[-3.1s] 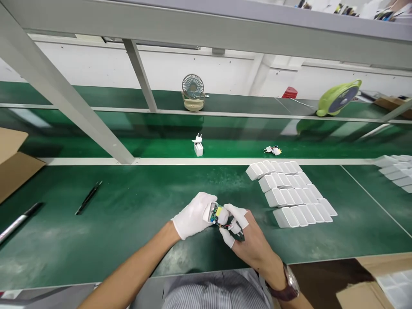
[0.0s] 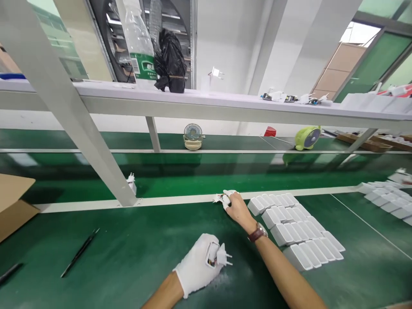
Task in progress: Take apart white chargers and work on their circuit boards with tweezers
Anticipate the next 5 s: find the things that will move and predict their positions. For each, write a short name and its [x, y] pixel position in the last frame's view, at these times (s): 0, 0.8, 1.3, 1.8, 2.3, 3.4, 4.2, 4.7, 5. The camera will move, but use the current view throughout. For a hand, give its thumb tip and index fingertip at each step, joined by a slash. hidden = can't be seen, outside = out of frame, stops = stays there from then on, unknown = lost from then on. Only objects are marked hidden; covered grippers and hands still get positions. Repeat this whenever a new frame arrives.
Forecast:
white charger shell: [212, 254] [224, 245] [218, 233] [229, 239] [225, 239] [232, 236] [227, 238] [224, 232] [232, 226]
circuit board with white plug cap: [218, 255] [229, 246] [217, 227] [233, 226] [224, 232] [230, 229] [225, 230] hidden hidden
circuit board with white plug cap: [224, 198] [235, 217] stops
left hand: [220, 253]/[218, 253] [227, 263]/[227, 256] [234, 269]/[234, 242] [240, 283]/[231, 237] [230, 270]/[224, 233] [210, 237]/[208, 219] [235, 273]/[233, 240] stops
right hand: [226, 201]/[224, 193] [229, 289]/[225, 258] [230, 274]/[220, 255] [235, 255]/[230, 242] [236, 246]/[228, 242] [246, 272]/[237, 258] [243, 254]/[236, 254] stops

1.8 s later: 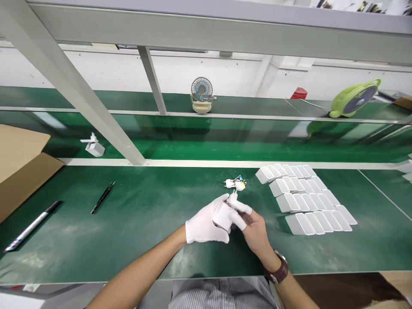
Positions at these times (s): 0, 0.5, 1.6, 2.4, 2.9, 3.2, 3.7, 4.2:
white charger shell: [222, 216] [215, 216] [230, 206] [219, 213] [217, 203] [230, 197] hidden [307, 192]
circuit board with white plug cap: [232, 199] [213, 206] [229, 197] [217, 204] hidden hidden hidden hidden
left hand: [235, 237]/[231, 199] [226, 226]/[224, 196] [210, 198]/[209, 182] [231, 228]/[232, 203] [230, 228]/[231, 204] [229, 228]/[232, 202] [229, 229]/[233, 204] [226, 218]/[226, 197]
right hand: [232, 215]/[230, 204] [235, 208]/[227, 204] [242, 228]/[235, 217] [241, 215]/[234, 214] [238, 216]/[233, 215] [239, 215]/[232, 214] [236, 214]/[231, 213] [232, 206]/[228, 207]

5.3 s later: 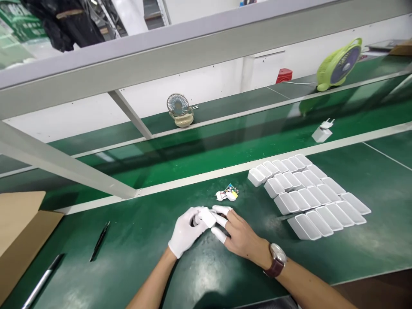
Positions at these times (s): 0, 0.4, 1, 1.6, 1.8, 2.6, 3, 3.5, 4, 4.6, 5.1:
white charger shell: [207, 218] [164, 170] [173, 194] stops
circuit board with white plug cap: hidden [160, 166] [164, 190] stops
circuit board with white plug cap: [229, 194] [229, 194] [235, 199] [235, 214] [234, 210] [234, 215] [234, 213] [227, 212] [214, 222] stops
white charger shell: [255, 177] [255, 177] [255, 177] [255, 174] [250, 176] [227, 177] [203, 206] [205, 210] stops
left hand: [208, 220]/[205, 212] [165, 169]/[163, 170] [231, 203]/[229, 209] [256, 187]/[259, 178] [253, 184]/[251, 180] [228, 182]/[228, 184] [205, 213]/[204, 216] [212, 224]/[204, 205] [211, 232]/[205, 215] stops
right hand: [219, 230]/[209, 215] [231, 208]/[225, 193] [236, 202]/[236, 197] [227, 218]/[230, 194] [227, 217]/[232, 203] [233, 233]/[232, 204] [239, 222]/[235, 212] [231, 223]/[228, 203] [218, 232]/[213, 209] [223, 236]/[220, 205] [222, 233]/[218, 209]

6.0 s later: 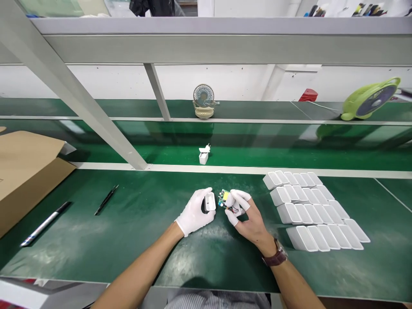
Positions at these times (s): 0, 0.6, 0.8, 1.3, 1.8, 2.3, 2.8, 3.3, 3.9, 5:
circuit board with white plug cap: [227, 200] [216, 210] [215, 211] [215, 211] [214, 211] [215, 212] [210, 206] [207, 198] [208, 200] [210, 208]
white charger shell: [210, 202] [208, 209] [208, 210] [209, 211] [210, 212] [211, 212] [213, 205] [214, 206] [213, 207] [215, 210]
left hand: [211, 209]/[212, 189] [213, 212]/[213, 199] [213, 211]/[212, 211] [213, 214]/[212, 213] [214, 213]/[214, 210] [216, 214]/[219, 208] [213, 208]/[214, 199] [210, 203]/[206, 185] [212, 208]/[205, 184] [207, 198]/[208, 197]
right hand: [232, 211]/[233, 194] [224, 222]/[223, 201] [223, 223]/[222, 202] [221, 223]/[219, 204] [221, 224]/[219, 204] [218, 225]/[218, 202] [227, 213]/[221, 201] [223, 217]/[213, 208] [220, 219]/[212, 209] [218, 218]/[217, 202]

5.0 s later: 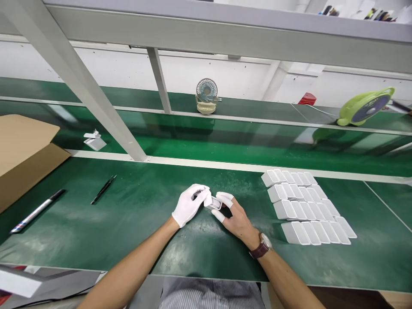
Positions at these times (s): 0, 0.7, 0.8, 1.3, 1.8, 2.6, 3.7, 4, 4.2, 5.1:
circuit board with white plug cap: [210, 201] [219, 191] [218, 193] hidden hidden hidden hidden [219, 186] [214, 189] [214, 188]
white charger shell: [215, 203] [216, 200] [214, 201] [216, 206] [215, 206] [215, 203] [217, 205] [212, 195] [215, 199] [217, 196]
left hand: [207, 191]/[209, 190] [221, 214]/[215, 186] [222, 213]/[216, 188] [221, 212]/[219, 192] [220, 211]/[219, 192] [219, 211]/[217, 189] [220, 215]/[218, 189] [216, 203]/[210, 180] [219, 202]/[216, 188] [216, 189]/[233, 192]
right hand: [217, 211]/[217, 195] [225, 197]/[218, 197] [223, 199]/[215, 201] [219, 202]/[213, 203] [218, 202]/[213, 202] [219, 200]/[212, 201] [221, 199]/[213, 198] [222, 202]/[221, 194] [223, 203]/[222, 195] [216, 210]/[223, 186]

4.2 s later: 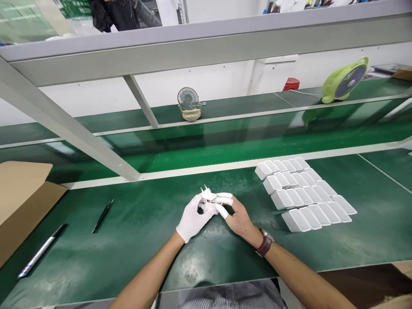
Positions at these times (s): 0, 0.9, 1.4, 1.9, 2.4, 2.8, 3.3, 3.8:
circuit board with white plug cap: [207, 196] [207, 195] [198, 197] [206, 201] [208, 207] [207, 204] [185, 195] [172, 159]
white charger shell: [210, 205] [211, 202] [212, 200] [212, 203] [213, 205] [208, 201] [191, 194] [175, 160]
left hand: [214, 207]/[210, 194] [208, 195]/[225, 194] [209, 203]/[211, 196] [213, 209]/[210, 196] [213, 210]/[211, 196] [206, 205]/[205, 195] [194, 198]/[189, 195] [176, 159]/[174, 159]
right hand: [218, 208]/[216, 200] [214, 215]/[216, 191] [219, 209]/[219, 191] [221, 209]/[217, 199] [220, 211]/[217, 199] [219, 211]/[216, 197] [205, 210]/[208, 210] [208, 210]/[205, 207]

